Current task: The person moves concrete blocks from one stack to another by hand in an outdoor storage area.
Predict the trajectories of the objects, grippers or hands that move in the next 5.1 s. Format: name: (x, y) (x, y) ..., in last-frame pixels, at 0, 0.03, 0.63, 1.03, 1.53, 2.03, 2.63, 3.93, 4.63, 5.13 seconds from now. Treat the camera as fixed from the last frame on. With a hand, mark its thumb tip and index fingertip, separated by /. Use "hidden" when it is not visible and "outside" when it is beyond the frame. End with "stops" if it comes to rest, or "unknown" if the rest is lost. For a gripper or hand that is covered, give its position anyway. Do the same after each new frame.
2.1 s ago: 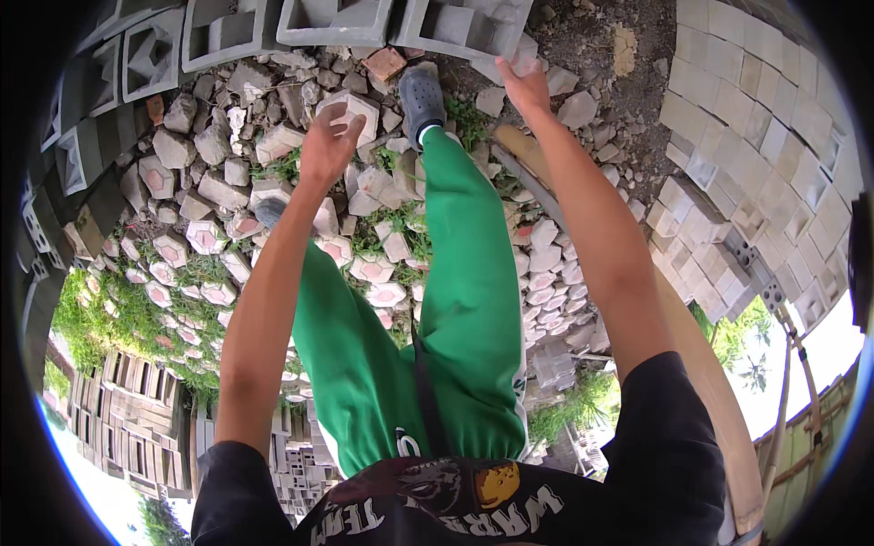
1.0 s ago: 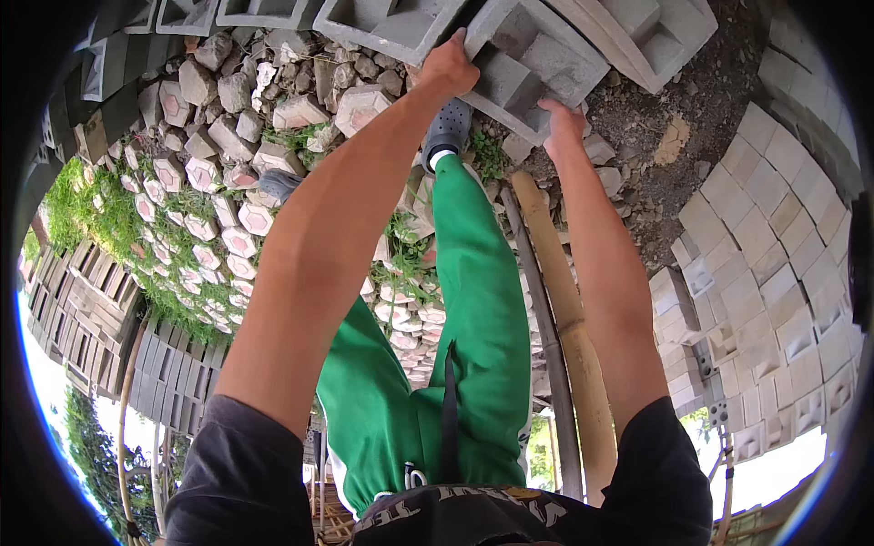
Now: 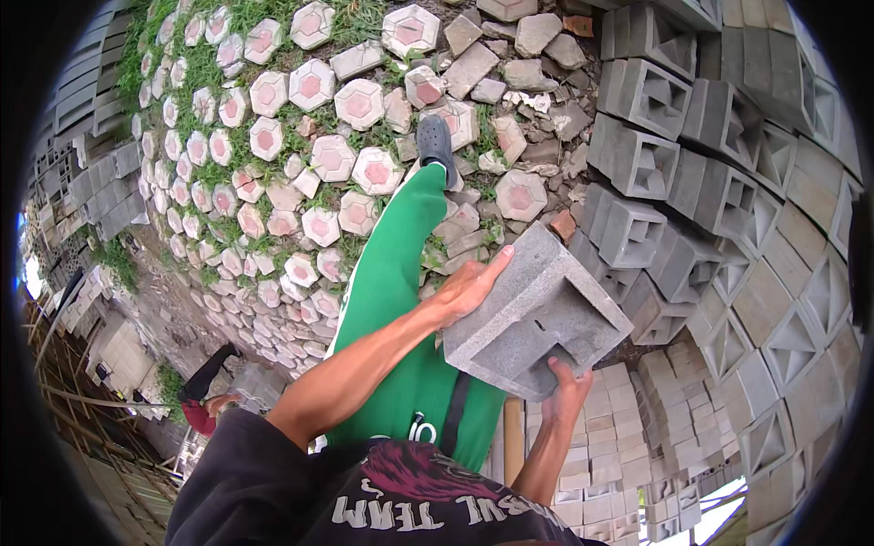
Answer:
square gray concrete ventilation block: (538, 317) (535, 316) (230, 92) hidden (96, 63) (78, 84) (71, 118) (74, 199) (86, 198) (116, 164)
left hand: (507, 251)/(502, 284) (498, 250)/(496, 285) (128, 163)/(206, 131) unknown
right hand: (554, 362)/(571, 342) (553, 365)/(572, 344) outside unknown

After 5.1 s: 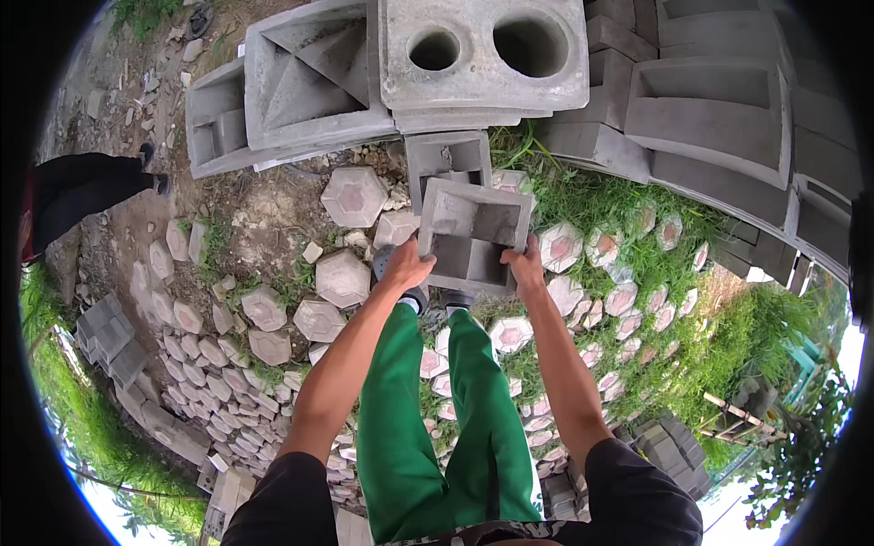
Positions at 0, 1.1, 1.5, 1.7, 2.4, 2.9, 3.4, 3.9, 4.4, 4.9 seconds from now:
square gray concrete ventilation block: (472, 238) (445, 176) (435, 164) (435, 164) (435, 164) hidden hidden hidden hidden hidden
left hand: (430, 256)/(418, 236) (420, 206)/(415, 198) (419, 261)/(409, 250) (383, 329)/(382, 326) (555, 425)/(552, 421) (581, 509)/(579, 502) (608, 526)/(596, 523) (579, 542)/(571, 537) outside/(554, 543) outside
right hand: (504, 257)/(513, 237) (479, 213)/(478, 205) (468, 251)/(488, 250) (439, 346)/(441, 339) (557, 463)/(546, 461) (549, 516)/(544, 511) (570, 528)/(569, 522) (554, 538)/(550, 537) outside outside

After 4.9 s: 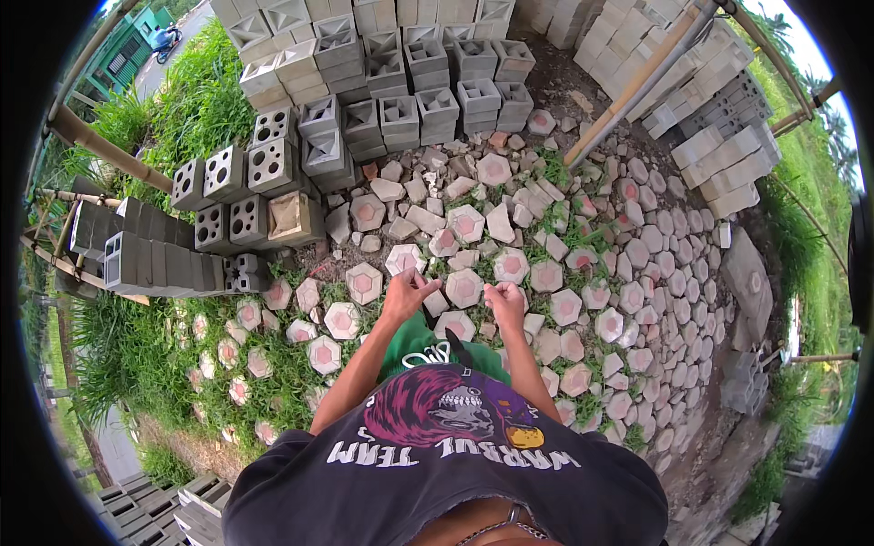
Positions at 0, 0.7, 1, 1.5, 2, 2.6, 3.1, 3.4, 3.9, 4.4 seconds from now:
square gray concrete ventilation block: (513, 57) (513, 57) (513, 57) (513, 57) (513, 57) (513, 57) (512, 60) (512, 62) (529, 85) (507, 134)
left hand: (438, 284)/(418, 291) (396, 196)/(395, 220) (391, 171)/(406, 186) (453, 110)/(466, 127) (449, 120)/(455, 131) (490, 85)/(489, 94) (507, 63)/(499, 71) (503, 67)/(497, 71) (524, 92)/(519, 98) (522, 153)/(516, 162)
right hand: (488, 285)/(493, 291) (462, 194)/(463, 211) (501, 150)/(499, 154) (538, 143)/(537, 147) (505, 124)/(505, 130) (532, 80)/(539, 87) (522, 65)/(526, 67) (523, 67)/(523, 68) (550, 91)/(548, 91) (528, 120)/(519, 122)

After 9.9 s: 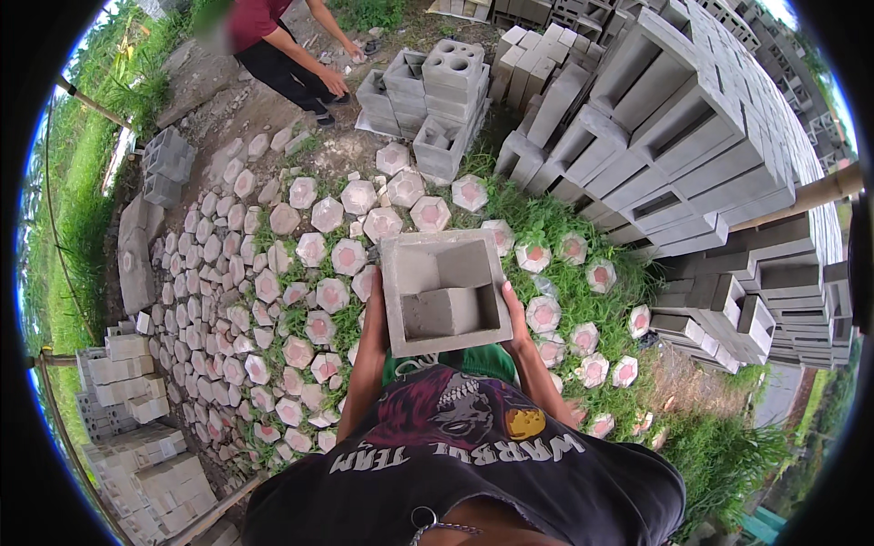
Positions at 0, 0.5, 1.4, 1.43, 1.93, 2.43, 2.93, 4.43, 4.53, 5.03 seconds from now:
square gray concrete ventilation block: (445, 291) (378, 201) (368, 116) (372, 114) (421, 120) (436, 132) (437, 141) (439, 131) stops
right hand: (507, 283)/(482, 284) (439, 215)/(425, 214) (427, 122)/(409, 134) (430, 120)/(412, 133) (432, 142)/(441, 147) (448, 154)/(454, 156) (452, 150)/(458, 151) (447, 176)/(444, 184) (456, 177)/(452, 182) (416, 142)/(412, 148)

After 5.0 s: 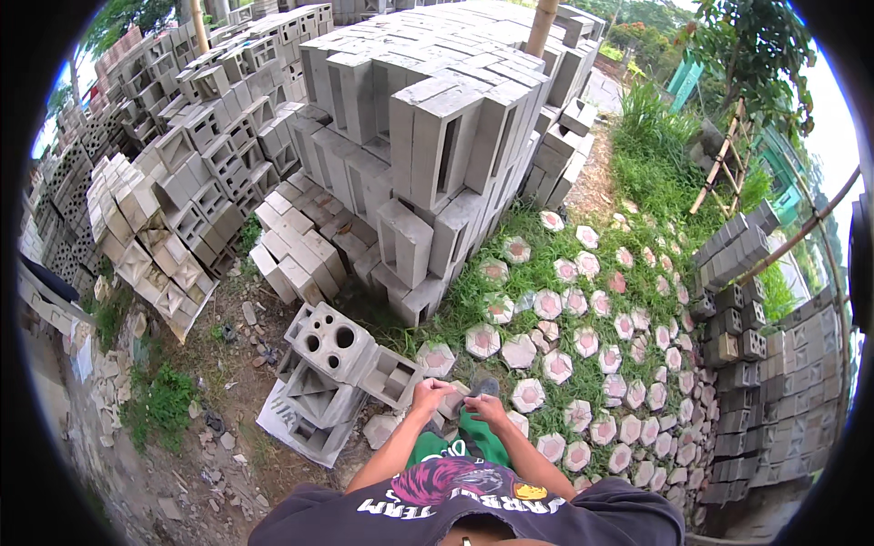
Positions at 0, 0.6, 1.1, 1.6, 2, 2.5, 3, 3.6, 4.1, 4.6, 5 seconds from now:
left hand: (455, 388)/(449, 388) (535, 374)/(521, 387) (572, 327)/(573, 336) (617, 360)/(616, 356) (659, 336)/(658, 325) (691, 364)/(684, 370) (716, 398)/(711, 405) (725, 415)/(726, 418) (742, 416)/(743, 418) (748, 423)/(749, 423) (752, 439)/(752, 440)
right hand: (467, 400)/(471, 404) (534, 399)/(524, 410) (596, 370)/(587, 379) (615, 388)/(611, 395) (668, 363)/(657, 378) (681, 387)/(672, 390) (705, 431)/(700, 436) (720, 451)/(716, 448) (745, 445)/(746, 447) (744, 453)/(744, 453) (752, 478)/(752, 476)

